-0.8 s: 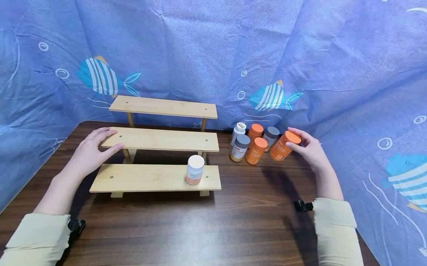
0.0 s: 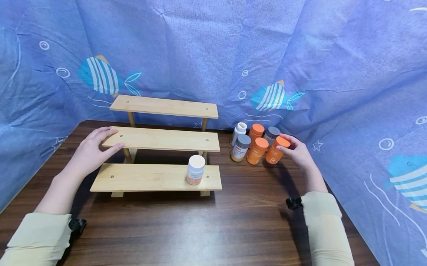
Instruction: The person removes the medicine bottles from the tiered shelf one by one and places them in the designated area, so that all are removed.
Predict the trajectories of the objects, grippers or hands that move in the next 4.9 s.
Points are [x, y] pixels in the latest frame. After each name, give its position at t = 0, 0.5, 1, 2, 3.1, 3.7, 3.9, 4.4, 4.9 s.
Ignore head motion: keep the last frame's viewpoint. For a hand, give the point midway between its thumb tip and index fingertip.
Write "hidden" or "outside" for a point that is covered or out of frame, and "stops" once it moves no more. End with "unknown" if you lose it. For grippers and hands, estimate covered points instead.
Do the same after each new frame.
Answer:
right hand: [280, 140] [279, 143] [278, 144] [284, 135] [273, 129] [259, 131] [254, 133] [235, 144] [213, 154]

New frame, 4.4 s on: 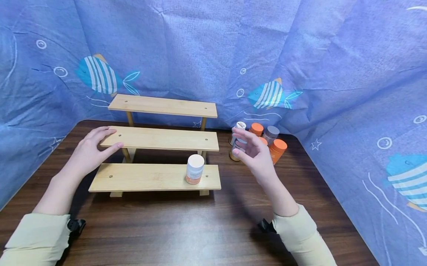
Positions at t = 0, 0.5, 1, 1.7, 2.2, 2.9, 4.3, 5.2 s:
small white bottle with peach label: [195, 169] [195, 169] [195, 169] [195, 169] [195, 169] [202, 168] [244, 159] [246, 162]
right hand: [235, 140] [214, 151] [200, 159] [195, 162] [194, 163] [202, 162] [248, 154] [250, 157]

